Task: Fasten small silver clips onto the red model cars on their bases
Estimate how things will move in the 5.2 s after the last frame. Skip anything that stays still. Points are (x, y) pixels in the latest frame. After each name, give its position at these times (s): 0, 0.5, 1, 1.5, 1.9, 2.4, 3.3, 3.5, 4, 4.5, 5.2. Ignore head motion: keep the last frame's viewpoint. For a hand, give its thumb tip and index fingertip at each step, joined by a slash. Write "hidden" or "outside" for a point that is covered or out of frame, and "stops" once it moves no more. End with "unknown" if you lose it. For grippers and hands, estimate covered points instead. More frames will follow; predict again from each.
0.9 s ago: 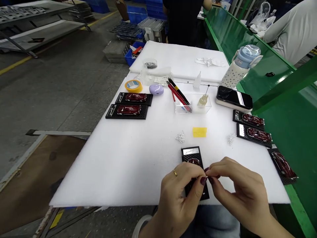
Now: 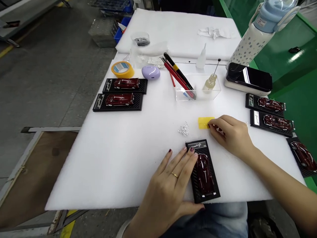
red model car on black base: (204, 171) (207, 178) (208, 176) (208, 177) (208, 177) (208, 178) (210, 175) (211, 176) (203, 173) stops
left hand: (208, 204)/(200, 154) (215, 222)/(195, 162) (217, 218)/(194, 165) (221, 220)/(195, 163) (219, 224)/(194, 165) (223, 221)/(195, 164) (208, 194)/(194, 161) (208, 191)/(194, 160) (201, 202)/(192, 168) (189, 121)/(190, 125) (181, 115)/(180, 125)
right hand: (213, 124)/(210, 126) (222, 126)/(218, 127) (217, 157)/(212, 156) (217, 156)/(211, 156) (215, 155)/(211, 155) (217, 154)/(210, 153) (221, 160)/(214, 151) (221, 161)/(213, 151) (248, 150)/(244, 147) (244, 153)/(238, 151) (239, 153)/(235, 150)

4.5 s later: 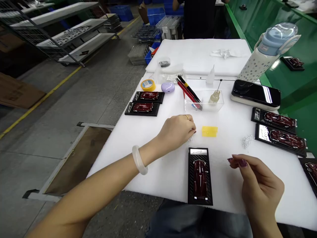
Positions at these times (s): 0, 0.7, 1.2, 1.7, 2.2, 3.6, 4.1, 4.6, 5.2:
left hand: (193, 129)/(194, 132) (187, 123)/(186, 131) (206, 159)/(211, 153) (211, 163)/(219, 166) (205, 149)/(208, 151) (193, 146)/(196, 142) (186, 173)/(192, 169) (186, 175)/(193, 169) (186, 176)/(192, 168)
right hand: (238, 161)/(234, 159) (235, 162)/(231, 158) (215, 160)/(211, 159) (225, 166)/(225, 166) (230, 168)/(229, 165) (230, 172)/(228, 168) (216, 195)/(216, 178) (214, 193)/(214, 177) (214, 193)/(214, 176)

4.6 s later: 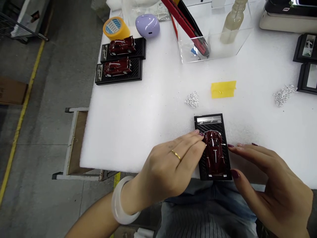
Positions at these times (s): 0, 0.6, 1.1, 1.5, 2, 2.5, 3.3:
red model car on black base: (213, 149) (213, 149) (213, 149) (213, 149) (213, 148) (225, 159) (227, 150)
left hand: (196, 151)/(204, 144) (196, 152)/(204, 142) (195, 147)/(203, 139) (210, 187)/(198, 166) (208, 179)/(206, 170) (230, 227)/(200, 166) (239, 231)/(200, 141)
right hand: (234, 167)/(235, 149) (234, 167)/(235, 149) (233, 167)/(235, 149) (241, 162)/(235, 149) (240, 166)/(234, 153) outside/(271, 158) (282, 216)/(242, 130)

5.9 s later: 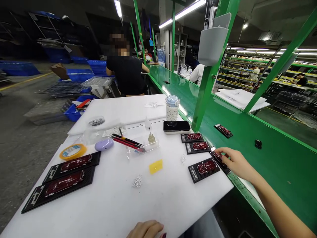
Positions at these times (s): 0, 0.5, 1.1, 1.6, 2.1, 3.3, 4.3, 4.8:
red model car on black base: (224, 131) (225, 132) (203, 160) (154, 222) (155, 220) (159, 221) stops
glue needle with black tip: (150, 132) (150, 132) (150, 132) (150, 132) (171, 153) (159, 121) (161, 198) (162, 196)
right hand: (222, 154)/(215, 152) (226, 130)/(229, 130) (210, 170)/(214, 160) (156, 137)/(158, 136) (170, 151)/(174, 158) (153, 123)/(159, 130) (159, 193)/(156, 199) (159, 193)/(155, 199)

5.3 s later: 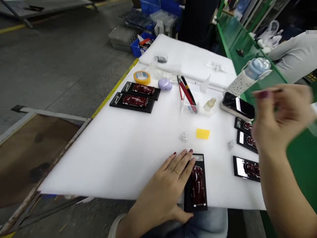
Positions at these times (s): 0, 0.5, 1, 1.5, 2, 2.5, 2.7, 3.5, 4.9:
red model car on black base: (197, 183) (197, 183) (197, 183) (203, 172) (203, 172) (203, 172) (203, 172) (203, 184) (204, 181)
glue needle with black tip: (217, 124) (216, 94) stops
left hand: (194, 220)/(196, 158) (190, 221)/(198, 159) (190, 220)/(198, 159) (197, 182)/(203, 167) (208, 186)/(214, 187) (204, 193)/(209, 189) (203, 198)/(202, 180) (210, 237)/(193, 165) (207, 199)/(191, 187)

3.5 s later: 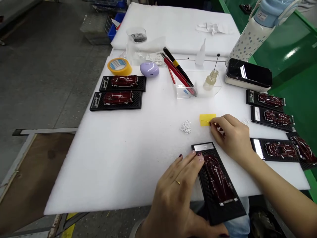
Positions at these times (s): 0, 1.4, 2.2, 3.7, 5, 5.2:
red model car on black base: (218, 182) (219, 179) (218, 179) (209, 178) stops
left hand: outside/(201, 161) (227, 209)/(204, 190) (228, 208)/(205, 190) (190, 120)/(190, 123) (189, 130)/(182, 127) (189, 129)/(182, 127)
right hand: (214, 123)/(211, 125) (226, 159)/(217, 158) (226, 159)/(220, 161) (247, 157)/(244, 154) (245, 156)/(237, 151) (244, 155)/(235, 151)

